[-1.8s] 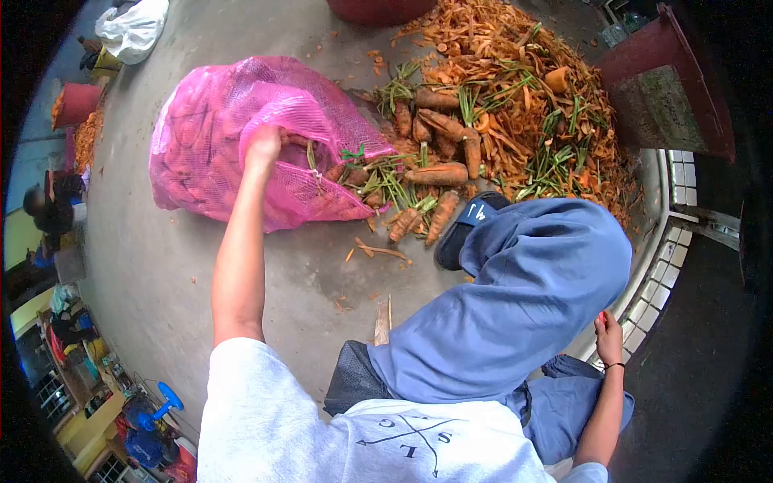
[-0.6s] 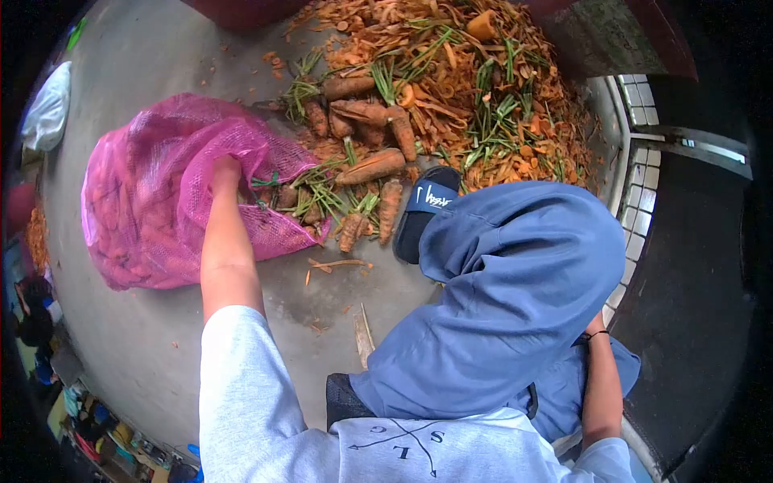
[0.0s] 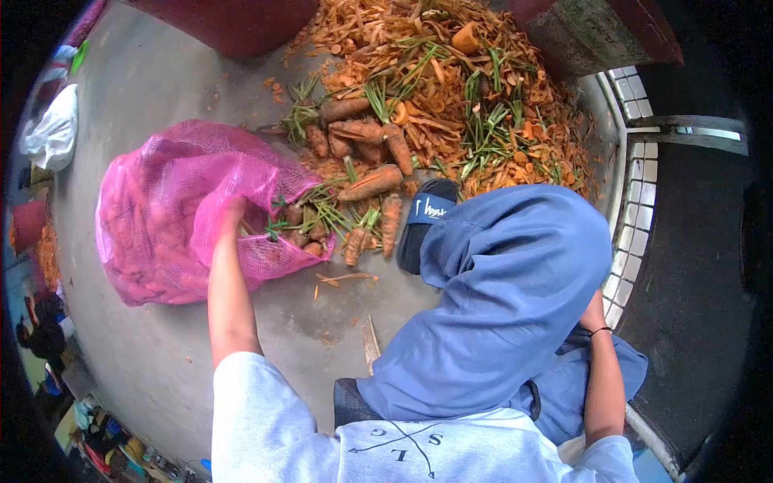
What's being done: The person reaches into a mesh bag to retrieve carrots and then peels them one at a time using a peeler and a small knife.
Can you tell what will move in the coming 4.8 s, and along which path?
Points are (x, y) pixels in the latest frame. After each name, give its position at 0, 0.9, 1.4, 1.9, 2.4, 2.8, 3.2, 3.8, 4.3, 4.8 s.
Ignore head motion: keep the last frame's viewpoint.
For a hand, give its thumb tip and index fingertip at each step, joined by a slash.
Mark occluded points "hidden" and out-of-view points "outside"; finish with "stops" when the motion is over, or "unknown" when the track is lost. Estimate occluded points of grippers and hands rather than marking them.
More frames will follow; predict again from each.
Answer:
pink mesh bag: (193, 214) (212, 264) stops
carrot with green stalks: hidden (359, 197) (583, 110) (613, 185) (592, 193) (584, 191) (585, 198) (559, 187) (552, 184) (572, 221)
small pink-handled knife: hidden (564, 266) (656, 227) (621, 220) (621, 233) (612, 231) (604, 231) (614, 233) (566, 236) (600, 257)
left hand: (242, 195)/(242, 197) (333, 233)/(322, 188) (582, 106)/(578, 86) (610, 181)/(614, 168) (589, 195)/(592, 178) (583, 189)/(583, 172) (587, 200)/(590, 180) (558, 182)/(556, 158) (555, 185)/(552, 166) (577, 164)/(570, 167)
right hand: (576, 288)/(577, 283) (549, 268)/(556, 261) (622, 214)/(625, 193) (591, 208)/(585, 206) (589, 223)/(585, 222) (580, 225)/(578, 224) (572, 225)/(569, 226) (586, 222)/(577, 216) (542, 239)/(545, 235) (566, 241)/(563, 237)

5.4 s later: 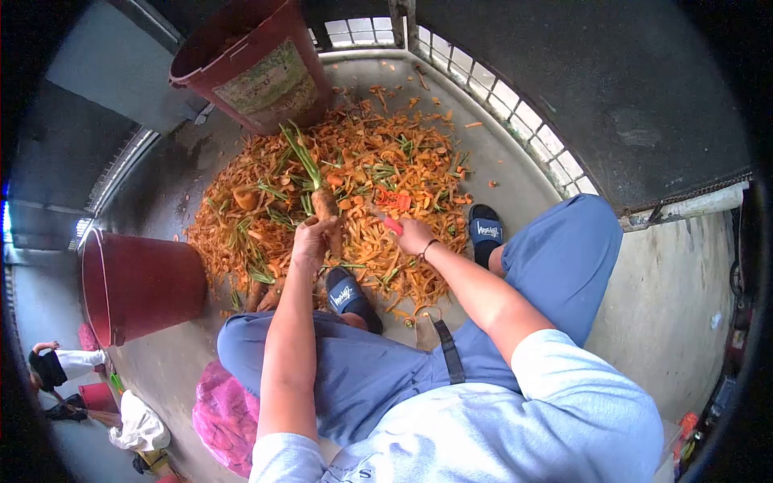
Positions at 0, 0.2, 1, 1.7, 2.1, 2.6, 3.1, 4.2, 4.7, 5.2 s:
carrot with green stalks: (327, 214) (328, 215) (335, 215) (368, 185) (376, 211) (366, 210) (377, 214) (383, 201) (384, 212) (399, 206)
small pink-handled knife: (389, 222) (405, 263) stops
orange Y-shaped peeler: (393, 199) (393, 199) (396, 194) (377, 157) (380, 139) (385, 198) (384, 210) (424, 119) (394, 195) (400, 129)
left hand: (332, 215)/(331, 215) (334, 221)/(333, 217) (340, 214)/(330, 207) (304, 215)/(306, 174) (374, 256)/(371, 240) (364, 243)/(365, 235) (376, 248)/(382, 248) (354, 259)/(361, 265) (374, 259)/(359, 276) (375, 274)/(413, 257)
right hand: (394, 237)/(399, 229) (408, 230)/(412, 227) (388, 193)/(387, 196) (385, 153)/(378, 165) (375, 154)/(376, 160) (395, 208)/(395, 195) (399, 210)/(401, 202) (428, 119)/(437, 113) (410, 204)/(418, 187) (407, 114)/(405, 135)

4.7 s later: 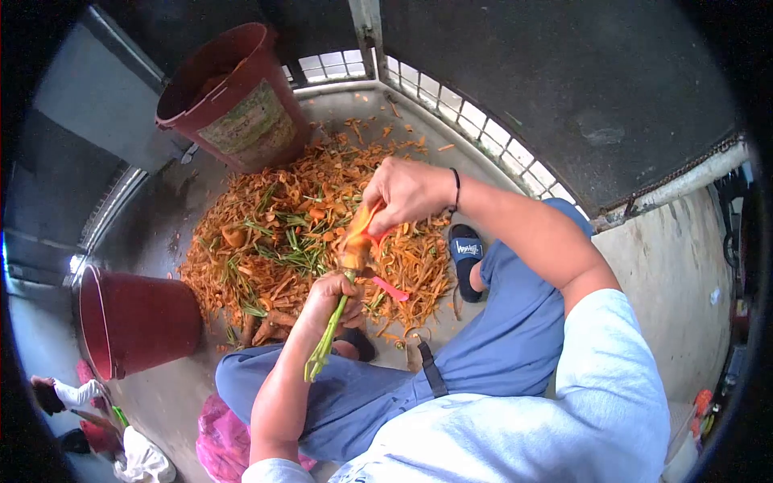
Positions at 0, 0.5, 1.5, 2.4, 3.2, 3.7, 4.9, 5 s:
orange Y-shaped peeler: (366, 225) (368, 162) (367, 245) (394, 176) (417, 149) (380, 208) (367, 165) (350, 184)
left hand: (351, 284)/(338, 301) (352, 298)/(386, 280) (371, 285)/(365, 286) (358, 284)/(355, 290) (362, 297)/(375, 288) (363, 288)/(361, 289) (357, 299)/(387, 289) (362, 298)/(393, 289)
right hand: (377, 233)/(384, 216) (370, 150)/(370, 169) (374, 249)/(374, 236) (396, 179)/(400, 167) (420, 149)/(430, 140) (384, 211)/(387, 198) (368, 151)/(369, 168) (351, 175)/(357, 191)

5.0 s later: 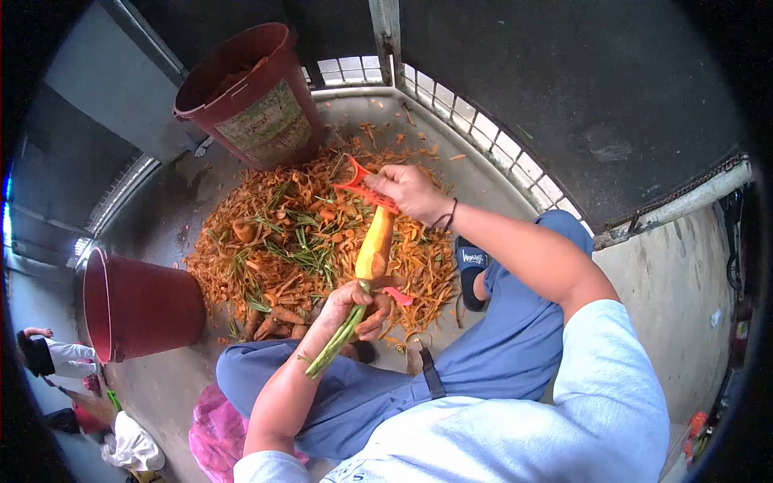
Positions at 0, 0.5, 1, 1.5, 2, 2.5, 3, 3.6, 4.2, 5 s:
carrot with green stalks: (376, 245) (366, 241) (366, 240) (368, 243) (374, 247) (373, 241) (369, 229) (379, 235) (368, 233) (374, 241)
orange Y-shaped peeler: (365, 186) (355, 180) (380, 250) (395, 214) (391, 219) (384, 248) (397, 215) (408, 192) (388, 230) (408, 192)
left hand: (369, 296)/(399, 289) (378, 282)/(369, 282) (383, 286)/(377, 284) (375, 288)/(372, 285) (381, 292)/(378, 285) (384, 286)/(381, 278) (372, 278)/(370, 274) (376, 285)/(376, 277) (365, 280)/(374, 281) (371, 284)/(371, 283)
right hand: (366, 178)/(371, 194) (356, 179)/(373, 184) (385, 252)/(382, 239) (402, 219)/(407, 206) (393, 225)/(403, 209) (390, 249)/(395, 233) (410, 217)/(407, 207) (412, 196)/(418, 187) (386, 237)/(388, 224) (410, 191)/(419, 180)

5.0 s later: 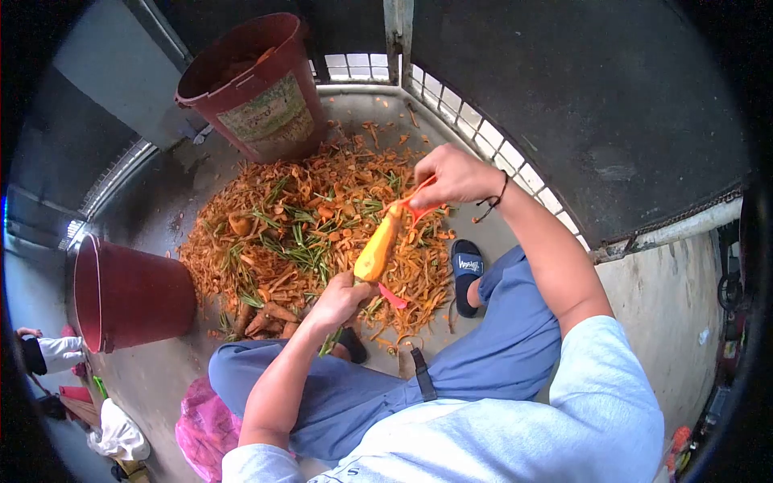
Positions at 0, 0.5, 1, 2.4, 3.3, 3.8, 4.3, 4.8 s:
carrot with green stalks: (377, 248) (374, 243) (353, 231) (363, 247) (370, 243) (354, 237) (351, 215) (361, 234)
orange Y-shaped peeler: (417, 202) (426, 191) (415, 197) (374, 250) (403, 208) (381, 218) (385, 157) (369, 177)
left hand: (372, 291)/(371, 289) (367, 286)/(370, 276) (356, 275)/(356, 260) (355, 287)/(363, 288) (357, 285)/(383, 290) (338, 278)/(365, 285) (342, 257)/(345, 251) (338, 243)/(364, 259)
right hand: (418, 202)/(428, 190) (426, 194)/(436, 180) (411, 200)/(425, 187) (374, 250)/(382, 236) (397, 217)/(405, 201) (382, 227)/(392, 212) (390, 146)/(391, 159) (370, 172)/(378, 188)

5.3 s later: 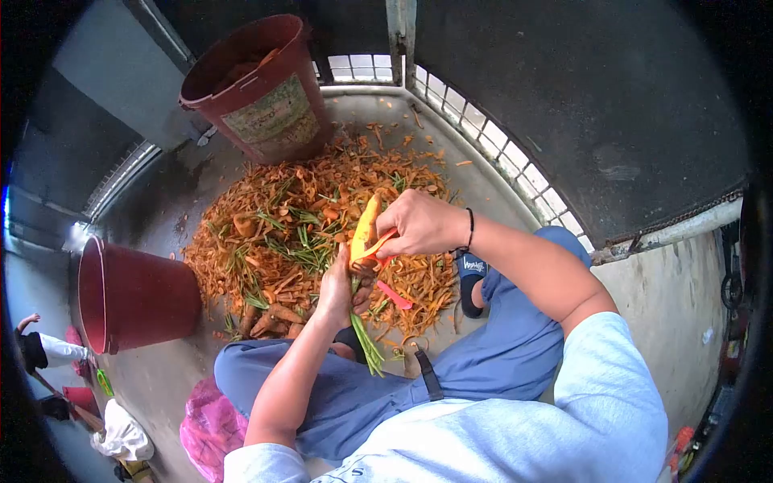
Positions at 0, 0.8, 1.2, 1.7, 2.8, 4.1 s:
carrot with green stalks: (365, 233) (358, 239) (370, 247) (372, 242) (377, 247) (380, 245)
orange Y-shaped peeler: (379, 248) (379, 243) (405, 191) (386, 241) (400, 211) (432, 169)
right hand: (382, 255)/(382, 242) (383, 251)/(389, 236) (409, 192)/(418, 182) (391, 247)/(393, 231) (406, 212)/(414, 199) (431, 175)/(444, 165)

